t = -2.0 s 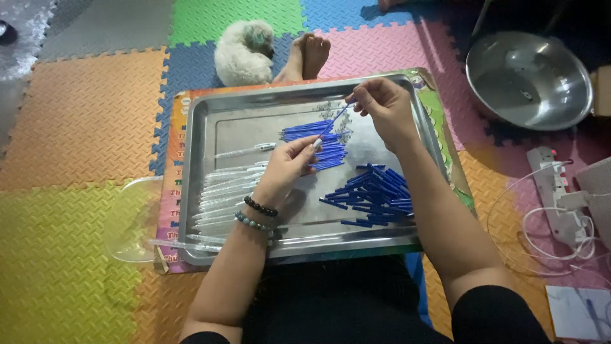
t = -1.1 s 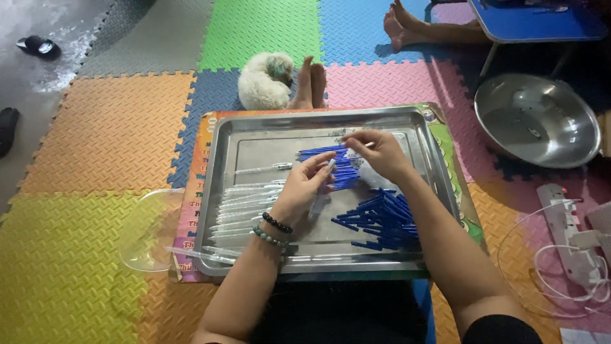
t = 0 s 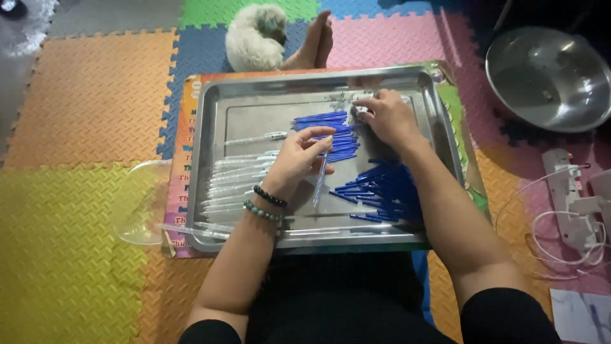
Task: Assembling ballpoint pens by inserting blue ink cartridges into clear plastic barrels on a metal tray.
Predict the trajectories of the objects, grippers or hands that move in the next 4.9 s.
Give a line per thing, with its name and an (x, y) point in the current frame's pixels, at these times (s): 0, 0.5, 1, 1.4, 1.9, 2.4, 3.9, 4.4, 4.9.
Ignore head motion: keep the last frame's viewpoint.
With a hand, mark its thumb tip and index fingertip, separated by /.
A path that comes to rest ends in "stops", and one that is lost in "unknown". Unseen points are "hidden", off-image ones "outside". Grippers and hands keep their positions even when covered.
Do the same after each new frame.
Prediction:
clear pen barrel: (321, 177) (324, 178) (320, 151) (323, 160) (290, 176) (334, 158) (323, 145) (332, 148) (326, 138)
blue ink cartridge: hidden hidden hidden hidden hidden (323, 180) (368, 106) (362, 114) hidden
left hand: (331, 138)/(330, 129) (330, 166)/(342, 165) (328, 154)/(337, 156) (333, 149)/(340, 149) (318, 149)/(326, 145) (339, 145)/(340, 121) (325, 137)/(332, 126) (336, 147)/(341, 131) (328, 136)/(334, 117)
right hand: (363, 114)/(358, 105) (366, 114)/(359, 105) (364, 108)/(362, 96) (350, 117)/(350, 98) (353, 112)/(354, 95) (345, 110)/(349, 98) (394, 78)/(393, 73) (388, 81)/(388, 79) (368, 145)/(368, 137)

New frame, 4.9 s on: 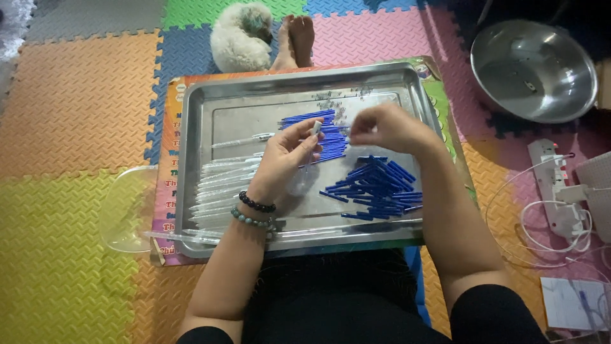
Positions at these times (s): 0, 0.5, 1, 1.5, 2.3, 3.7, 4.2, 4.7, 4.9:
clear pen barrel: (312, 140) (313, 139) (317, 155) (315, 147) (319, 155) (319, 162) (344, 127) hidden hidden
dark blue pen plunger: hidden hidden hidden (332, 109) (334, 110) (324, 134) hidden hidden hidden
left hand: (315, 138)/(320, 118) (314, 138)/(316, 121) (322, 146)/(324, 125) (317, 143)/(317, 124) (324, 145)/(327, 128) (320, 145)/(329, 133) (319, 139)/(321, 124) (281, 142)/(281, 128) (263, 153)/(267, 145)
right hand: (356, 145)/(355, 137) (344, 124)/(343, 116) (329, 136)/(330, 120) (336, 115)/(332, 111) (330, 118)/(332, 94) (325, 126)/(322, 125) (353, 96)/(352, 96) (516, 68)/(512, 64) (442, 58)/(451, 54)

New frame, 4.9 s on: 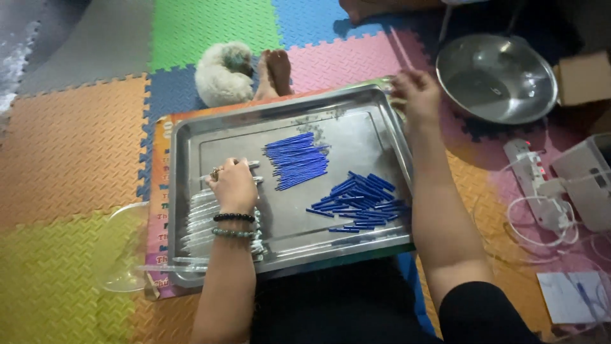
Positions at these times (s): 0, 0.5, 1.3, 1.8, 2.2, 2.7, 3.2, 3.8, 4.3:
clear pen barrel: (234, 170) (246, 158) (287, 156) (282, 153) (280, 154) (285, 162) (280, 157) (292, 161) (286, 170)
blue ink cartridge: hidden hidden hidden hidden hidden (333, 91) (319, 121) (303, 145) hidden
left hand: (245, 176)/(248, 169) (242, 161)/(243, 162) (291, 160)/(292, 143) (285, 153)/(284, 143) (283, 154)/(281, 140) (289, 163)/(290, 143) (283, 164)/(287, 145) (292, 168)/(300, 145) (289, 164)/(285, 132)
right hand: (397, 75)/(405, 71) (332, 144)/(329, 139) (308, 128)/(306, 126) (303, 132)/(301, 129) (326, 144)/(324, 140) (347, 84)/(347, 93) (334, 107)/(340, 100) (303, 134)/(302, 135) (340, 171)/(347, 166)

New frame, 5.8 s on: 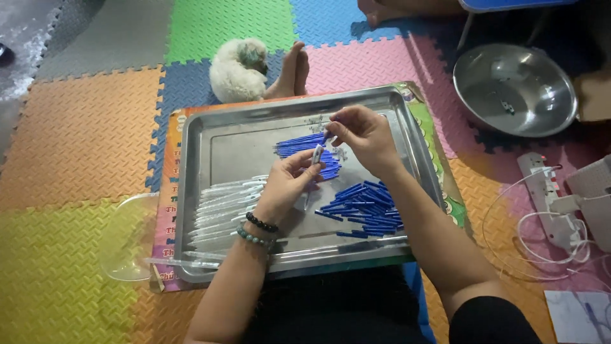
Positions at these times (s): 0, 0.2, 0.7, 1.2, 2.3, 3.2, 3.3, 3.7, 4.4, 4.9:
clear pen barrel: (312, 172) (313, 172) (313, 169) (311, 172) (310, 176) (320, 156) stops
left hand: (319, 167)/(319, 151) (321, 168)/(319, 150) (320, 173)/(319, 152) (318, 172)/(319, 155) (320, 175)/(321, 158) (314, 176)/(316, 162) stops
right hand: (331, 125)/(333, 119) (332, 124)/(333, 118) (329, 127)/(331, 117) (328, 133)/(326, 128) (327, 144)/(326, 143) (331, 129)/(335, 134) (331, 129)/(335, 134) (335, 130)/(333, 132) (335, 128)/(341, 136) (332, 129)/(339, 137)

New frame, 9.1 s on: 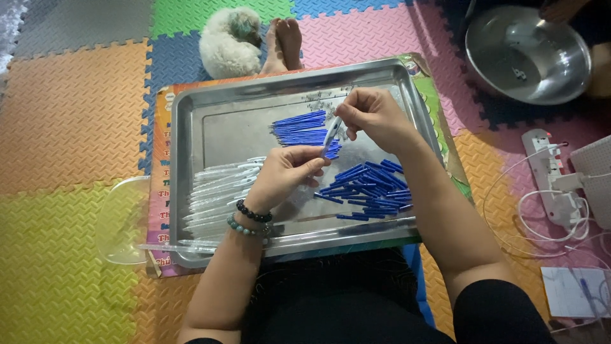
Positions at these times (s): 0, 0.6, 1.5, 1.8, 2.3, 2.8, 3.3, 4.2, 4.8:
clear pen barrel: (329, 138) (330, 135) (553, 22) hidden hidden hidden hidden hidden hidden
clear pen barrel: hidden hidden (247, 163) (249, 166) (266, 132) (302, 141) (303, 147) (297, 153) (300, 154)
left hand: (321, 164)/(326, 149) (322, 161)/(326, 146) (263, 159)/(262, 162) (268, 160)/(263, 162) (275, 124)/(270, 117) (306, 137)/(306, 124) (308, 138)/(309, 127) (297, 137)/(298, 124) (304, 141)/(304, 127)
right hand: (335, 105)/(343, 118) (337, 96)/(342, 113) (599, 9)/(603, 11) (439, 44)/(440, 41) (342, 131)/(340, 127) (315, 109)/(318, 103) (311, 121)/(316, 114) (334, 148)/(332, 144) (332, 112)/(335, 105)

